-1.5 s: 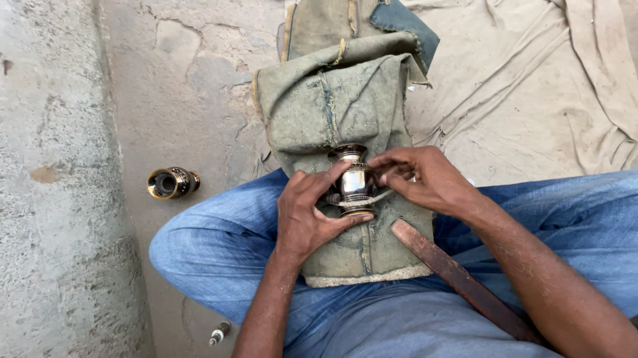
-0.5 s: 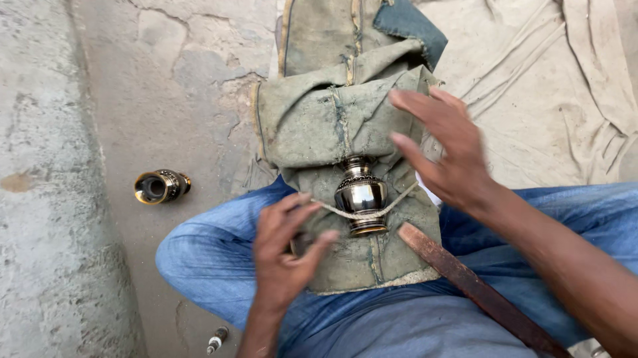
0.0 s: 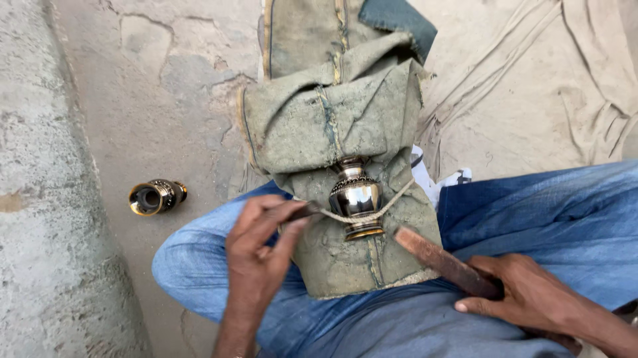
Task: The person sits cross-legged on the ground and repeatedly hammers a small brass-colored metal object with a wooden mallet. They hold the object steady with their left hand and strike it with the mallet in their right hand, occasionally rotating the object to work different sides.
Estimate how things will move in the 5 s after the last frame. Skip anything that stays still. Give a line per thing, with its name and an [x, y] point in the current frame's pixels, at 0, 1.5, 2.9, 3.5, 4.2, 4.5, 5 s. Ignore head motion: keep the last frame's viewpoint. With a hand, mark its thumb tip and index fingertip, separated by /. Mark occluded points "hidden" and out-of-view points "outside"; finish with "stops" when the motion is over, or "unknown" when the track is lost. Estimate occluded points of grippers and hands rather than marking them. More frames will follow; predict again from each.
dark wooden mallet stick: [478, 286] [422, 62] [393, 66] [525, 144] [492, 236] [560, 161] [504, 202]
small dark metal chisel: [299, 214] [339, 161] [347, 165] [397, 179] [408, 219] [390, 173] [402, 182]
left hand: [302, 224]/[297, 204] [358, 180]/[337, 153] [366, 182]/[347, 157] [389, 202]/[395, 168] [383, 222]/[418, 213] [387, 198]/[402, 158] [391, 203]/[413, 172]
right hand: [471, 298]/[476, 280] [484, 115]/[461, 85] [468, 126]/[468, 87] [507, 212]/[523, 198] [486, 221]/[501, 210] [514, 218]/[533, 194] [502, 248]/[525, 188]

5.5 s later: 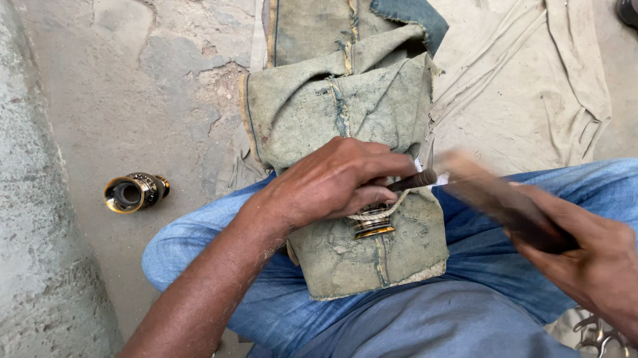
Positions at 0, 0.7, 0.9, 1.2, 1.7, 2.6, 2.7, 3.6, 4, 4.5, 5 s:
dark wooden mallet stick: [510, 207] [495, 52] [433, 68] [438, 18] [399, 16] [490, 208] [494, 208] [461, 114] [401, 75] [396, 69] [381, 113]
small dark metal chisel: [409, 183] [365, 160] [347, 163] [330, 172] [323, 188] [417, 163] [420, 167] [372, 146] [348, 154] [325, 171] [338, 170]
left hand: [394, 203]/[416, 175] [373, 185]/[362, 152] [365, 183]/[347, 161] [355, 185]/[335, 176] [351, 191]/[331, 198] [401, 190]/[423, 155] [406, 189]/[432, 155] [376, 176]/[365, 144] [367, 172]/[348, 151] [354, 173]/[332, 178] [360, 172]/[336, 173]
right hand: [510, 238]/[523, 199] [514, 126]/[484, 76] [494, 95]/[441, 52] [426, 79]/[392, 24] [375, 72]/[340, 40] [473, 256]/[487, 229] [472, 255]/[488, 229] [503, 131]/[473, 79] [461, 100]/[418, 42] [472, 77]/[439, 26] [459, 88]/[390, 51]

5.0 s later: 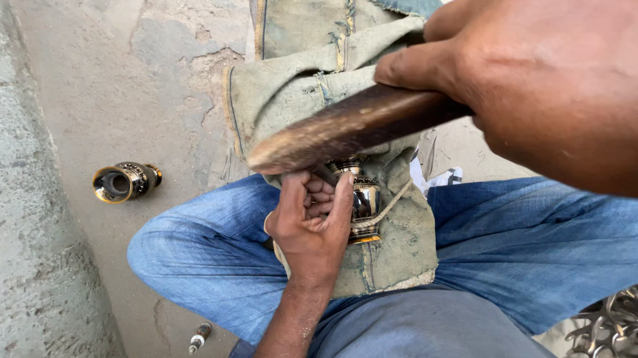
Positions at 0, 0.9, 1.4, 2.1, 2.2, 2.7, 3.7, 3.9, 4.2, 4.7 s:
dark wooden mallet stick: [369, 119] [472, 118] [505, 169] [530, 186] [561, 167] [428, 100] [495, 137] [474, 178] [551, 177] [476, 210]
small dark metal chisel: [325, 175] [366, 151] [411, 183] [395, 179] [354, 165] [323, 175] [398, 169] [411, 182] [420, 198] [413, 217]
left hand: [347, 178]/[323, 177] [376, 179]/[363, 145] [399, 207]/[417, 175] [384, 204]/[395, 170] [367, 192]/[361, 154] [351, 186]/[326, 186] [394, 198]/[395, 164] [398, 210]/[407, 180] [396, 223]/[421, 193] [395, 201]/[421, 207]
right hand: [454, 97]/[381, 52] [516, 152]/[495, 103] [468, 212]/[481, 202] [465, 213]/[480, 200] [475, 206]/[487, 192] [500, 117]/[468, 68] [488, 200]/[497, 170] [475, 214]/[493, 200] [465, 216]/[479, 210] [469, 217]/[481, 213]

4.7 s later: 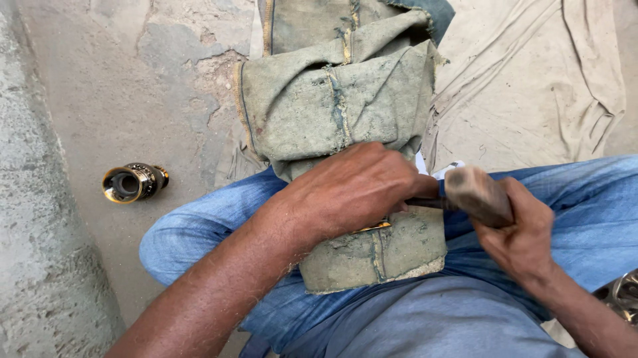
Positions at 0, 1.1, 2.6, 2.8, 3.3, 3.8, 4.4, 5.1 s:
dark wooden mallet stick: [481, 199] [362, 95] [546, 73] [494, 91] [414, 81] [396, 40] [478, 85] [489, 78]
small dark metal chisel: [424, 202] [327, 157] [376, 146] [367, 145] [331, 152] [324, 161] [355, 132] [352, 141]
left hand: [405, 188]/[431, 192] [349, 163]/[327, 153] [377, 177]/[378, 132] [369, 176]/[362, 137] [352, 170]/[332, 148] [349, 172]/[326, 161] [362, 164]/[356, 122] [360, 170]/[351, 135]
right hand: [475, 206]/[487, 201] [456, 55]/[397, 36] [533, 166]/[517, 114] [528, 125]/[509, 69] [473, 66]/[448, 10] [447, 69]/[431, 20] [527, 118]/[502, 65] [537, 111]/[491, 63]

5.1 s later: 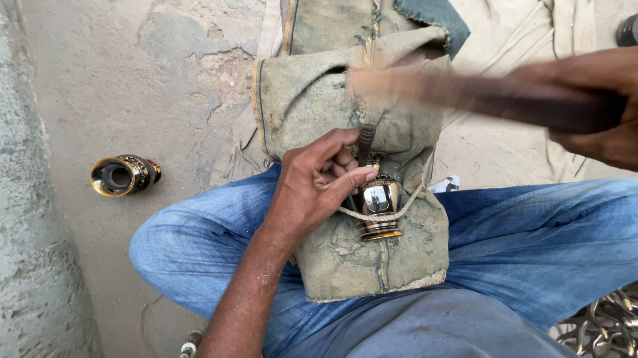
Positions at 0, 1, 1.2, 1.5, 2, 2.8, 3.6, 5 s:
dark wooden mallet stick: [498, 97] [390, 101] [392, 75] [396, 28] [420, 78] [441, 117] [498, 137] hidden
small dark metal chisel: [364, 148] [331, 174] [320, 179] [315, 177] [352, 155] [385, 153] [416, 164] [338, 247]
left hand: [371, 178]/[363, 142] [351, 188]/[331, 169] [347, 191]/[322, 174] [349, 185]/[329, 172] [376, 167]/[353, 167] [396, 172]/[383, 143] [410, 186]/[412, 154] [361, 238]/[352, 221]
right hand: [542, 133]/[502, 84] [456, 85]/[401, 67] [463, 83]/[413, 57] [438, 78]/[427, 46] [507, 95]/[460, 37] [499, 134]/[469, 82] [492, 213]/[487, 178] [395, 240]/[394, 226]

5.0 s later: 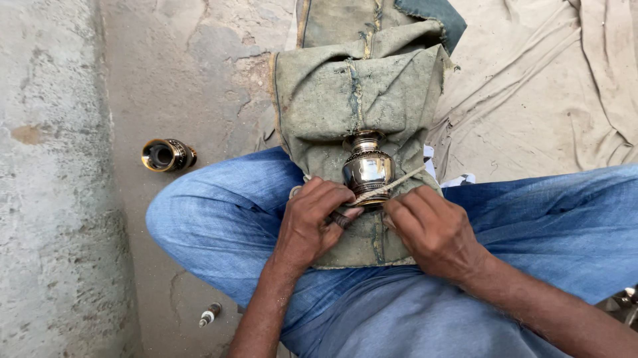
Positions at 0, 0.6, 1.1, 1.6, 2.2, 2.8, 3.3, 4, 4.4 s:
small engraved brass vase: [368, 171] [364, 170] [365, 167] [355, 161] stops
dark wooden mallet stick: hidden hidden hidden [494, 237] [511, 72] [438, 83] [468, 104] [522, 124] [517, 190]
small dark metal chisel: [338, 219] [339, 235] [326, 219] [335, 143] [375, 133] [354, 135] [373, 134] [392, 139] [410, 165]
left hand: [359, 212]/[351, 195] [367, 213]/[361, 195] [349, 209]/[351, 192] [348, 162]/[343, 142] [378, 161]/[371, 122] [367, 157]/[354, 133] [376, 161]/[366, 129] [386, 165]/[387, 131] [393, 187]/[413, 159]
right hand: [393, 217]/[390, 202] [390, 211]/[391, 201] [397, 233]/[399, 217] [480, 279]/[492, 250] [504, 152]/[507, 86] [485, 114]/[440, 53] [494, 149]/[486, 111] [512, 196]/[528, 172] [487, 233]/[505, 219]

